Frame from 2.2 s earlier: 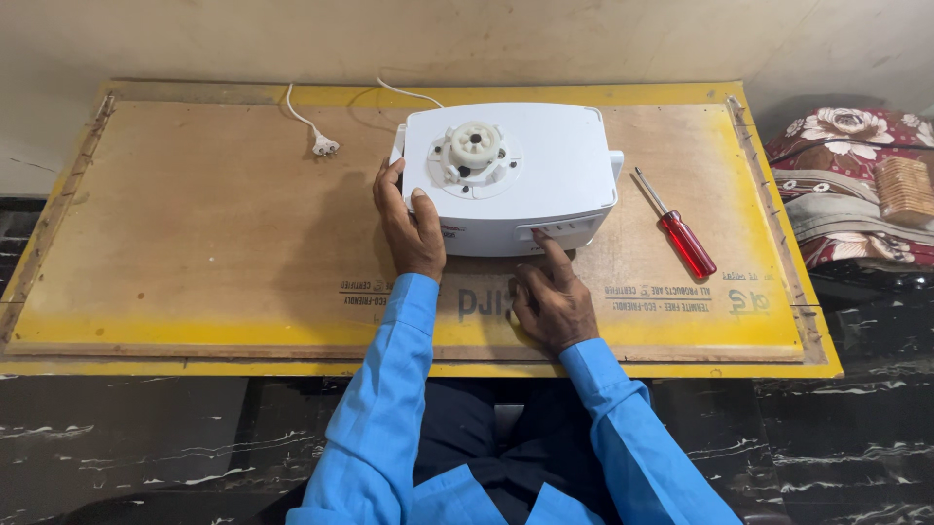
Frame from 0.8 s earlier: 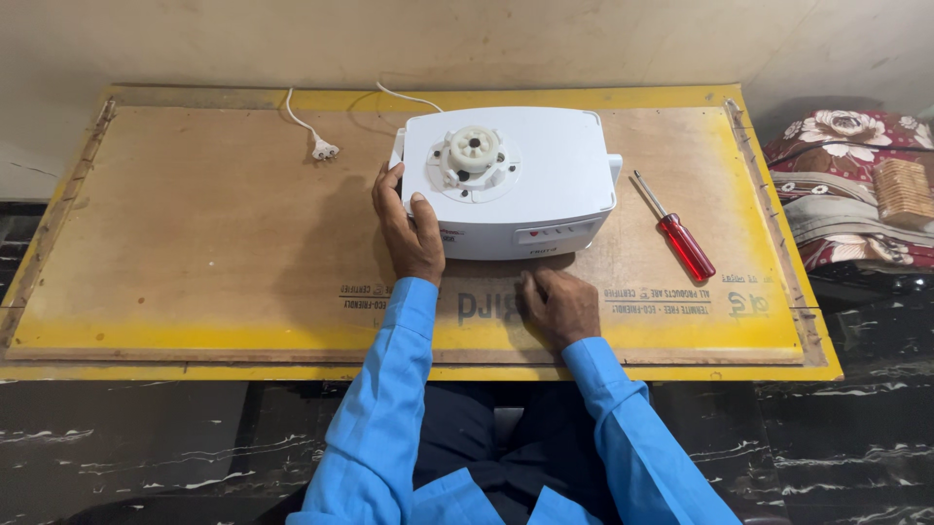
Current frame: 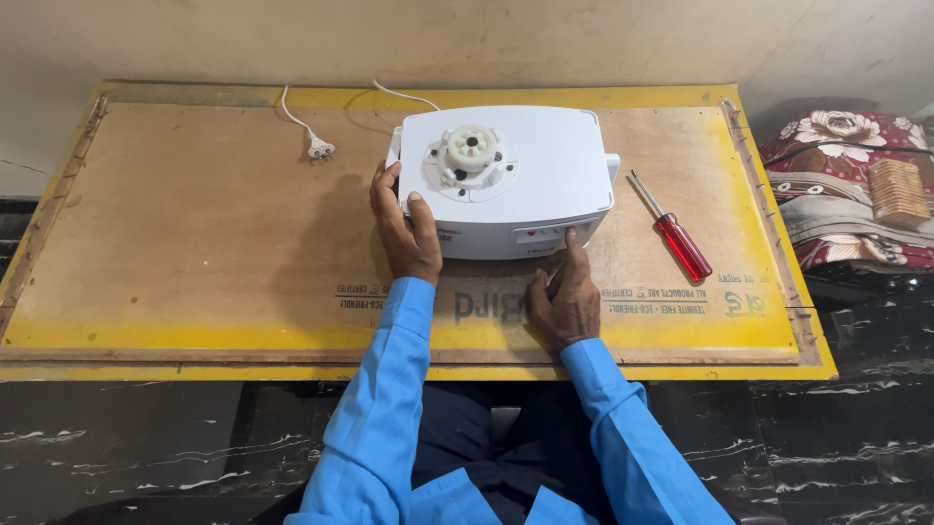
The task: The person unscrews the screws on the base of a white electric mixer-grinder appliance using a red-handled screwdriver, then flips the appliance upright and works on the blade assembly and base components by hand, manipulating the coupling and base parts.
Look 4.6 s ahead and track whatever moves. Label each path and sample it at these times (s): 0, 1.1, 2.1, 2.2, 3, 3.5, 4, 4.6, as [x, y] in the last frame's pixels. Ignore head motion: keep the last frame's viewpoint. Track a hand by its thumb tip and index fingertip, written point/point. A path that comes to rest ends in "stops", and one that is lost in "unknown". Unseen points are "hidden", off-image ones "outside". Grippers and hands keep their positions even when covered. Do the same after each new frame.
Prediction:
right hand: [541, 272]/[577, 224] [545, 267]/[578, 220] [544, 270]/[577, 221] [547, 272]/[577, 221] [520, 287]/[538, 238] [518, 285]/[539, 227] [521, 288]/[538, 230] [528, 288]/[535, 231]

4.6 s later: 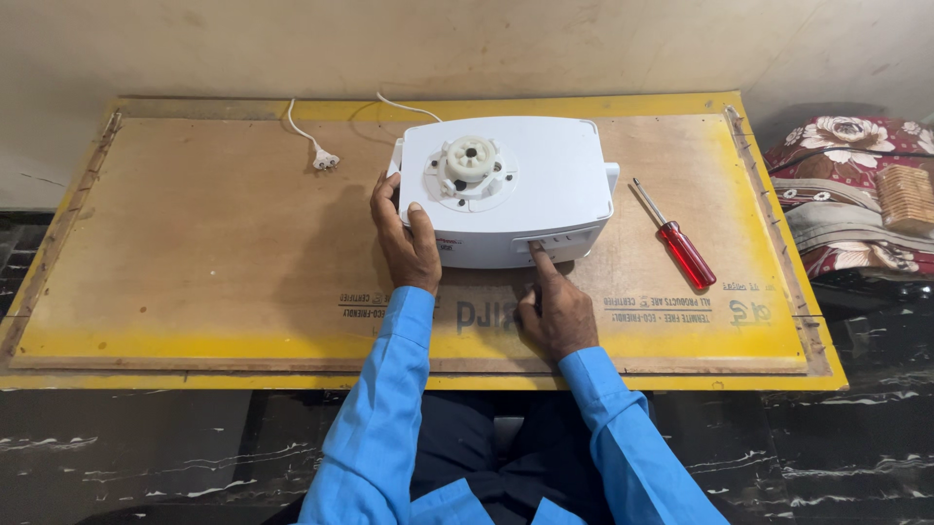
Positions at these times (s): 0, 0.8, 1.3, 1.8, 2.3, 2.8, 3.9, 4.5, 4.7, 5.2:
left hand: [415, 200]/[394, 166] [415, 197]/[382, 167] [421, 198]/[411, 178] [422, 201]/[415, 183] [421, 202]/[416, 184] [422, 207]/[417, 186] [426, 213]/[420, 192] [428, 220]/[422, 198] stops
right hand: [531, 296]/[538, 239] [548, 275]/[559, 284] [567, 265]/[594, 237] [571, 269]/[597, 242] [574, 268]/[597, 242] [575, 270]/[599, 244] [555, 275]/[563, 283] [562, 285]/[571, 294] [567, 271]/[576, 283] [522, 195]/[546, 129]

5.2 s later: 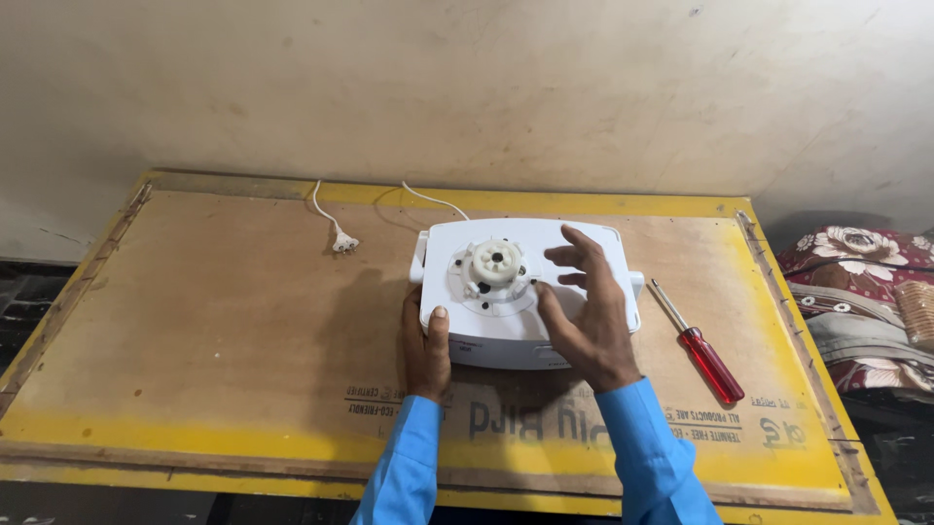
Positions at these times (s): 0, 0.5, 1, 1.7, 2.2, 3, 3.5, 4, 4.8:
left hand: [441, 310]/[433, 283] [444, 316]/[437, 290] [445, 317]/[438, 290] [447, 318]/[439, 291] [447, 318]/[440, 291] [451, 318]/[443, 290] stops
right hand: [540, 289]/[566, 227] [498, 291]/[514, 236] [495, 292]/[513, 239] [491, 290]/[515, 245] [494, 291]/[518, 245] [507, 289]/[520, 243] [504, 291]/[528, 243] [518, 296]/[524, 244] [513, 297]/[519, 246]

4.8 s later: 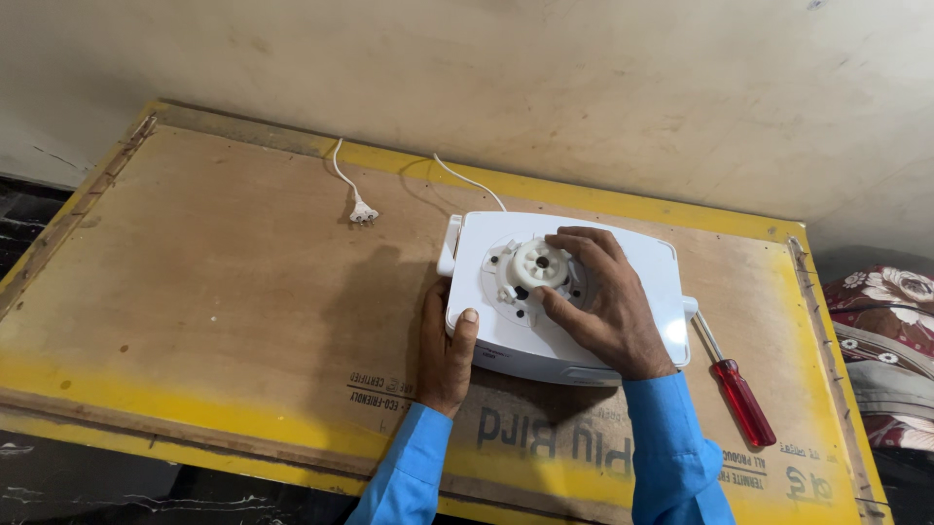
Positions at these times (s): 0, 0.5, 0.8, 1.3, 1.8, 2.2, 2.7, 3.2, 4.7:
right hand: [540, 298]/[552, 243] [549, 294]/[552, 238] [541, 293]/[558, 247] [558, 330]/[570, 297] [548, 362]/[528, 314] [530, 362]/[512, 314] [531, 329]/[515, 308] [523, 329]/[535, 322] [530, 327]/[533, 315]

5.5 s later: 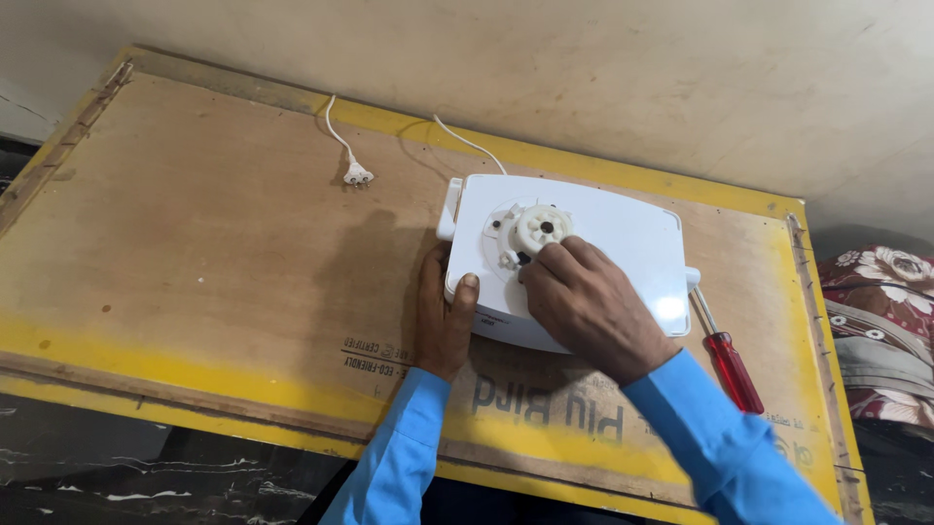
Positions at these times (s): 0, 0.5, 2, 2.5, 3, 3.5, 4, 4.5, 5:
left hand: [472, 277]/[459, 243] [468, 278]/[456, 243] [469, 279]/[457, 243] [470, 276]/[460, 242] [472, 276]/[459, 244] [469, 278]/[459, 245] [469, 272]/[452, 240] [630, 493]/[644, 450] [634, 502]/[658, 482]
right hand: [534, 291]/[530, 275] [536, 309]/[525, 284] [533, 302]/[527, 261] [533, 303]/[525, 256] [578, 281]/[592, 253] [570, 272]/[574, 238] [588, 267]/[590, 247] [578, 276]/[581, 260] [574, 270]/[581, 262]

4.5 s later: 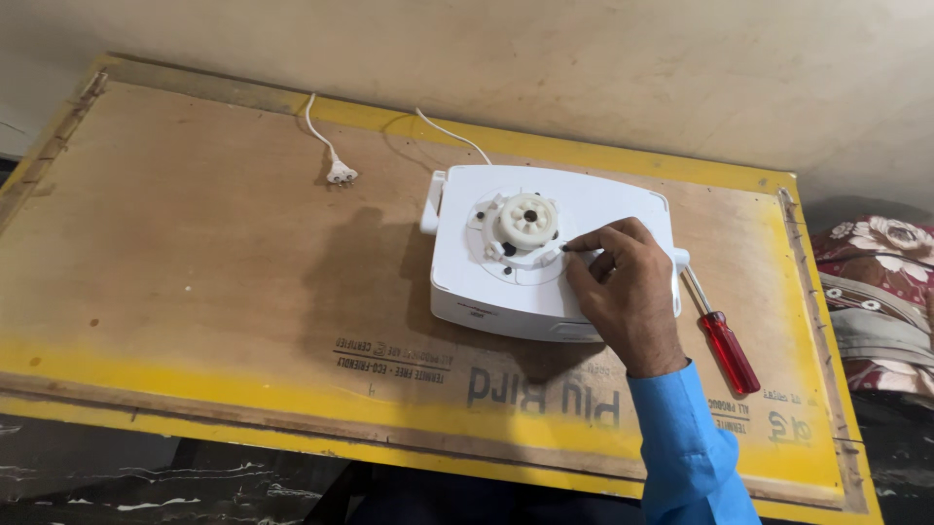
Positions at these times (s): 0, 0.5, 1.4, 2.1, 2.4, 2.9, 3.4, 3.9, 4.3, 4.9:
left hand: [627, 478]/[640, 434] [631, 486]/[654, 466] [474, 189]/[484, 180] [465, 164]/[485, 167] [457, 162]/[484, 167] [436, 161]/[484, 164] [490, 234]/[480, 212] [488, 263]/[475, 252] stops
right hand: [569, 264]/[572, 247] [566, 258]/[572, 249] [545, 292]/[546, 269] [528, 307]/[499, 270] [533, 310]/[506, 273] [529, 300]/[517, 284] [537, 296]/[523, 280] stops

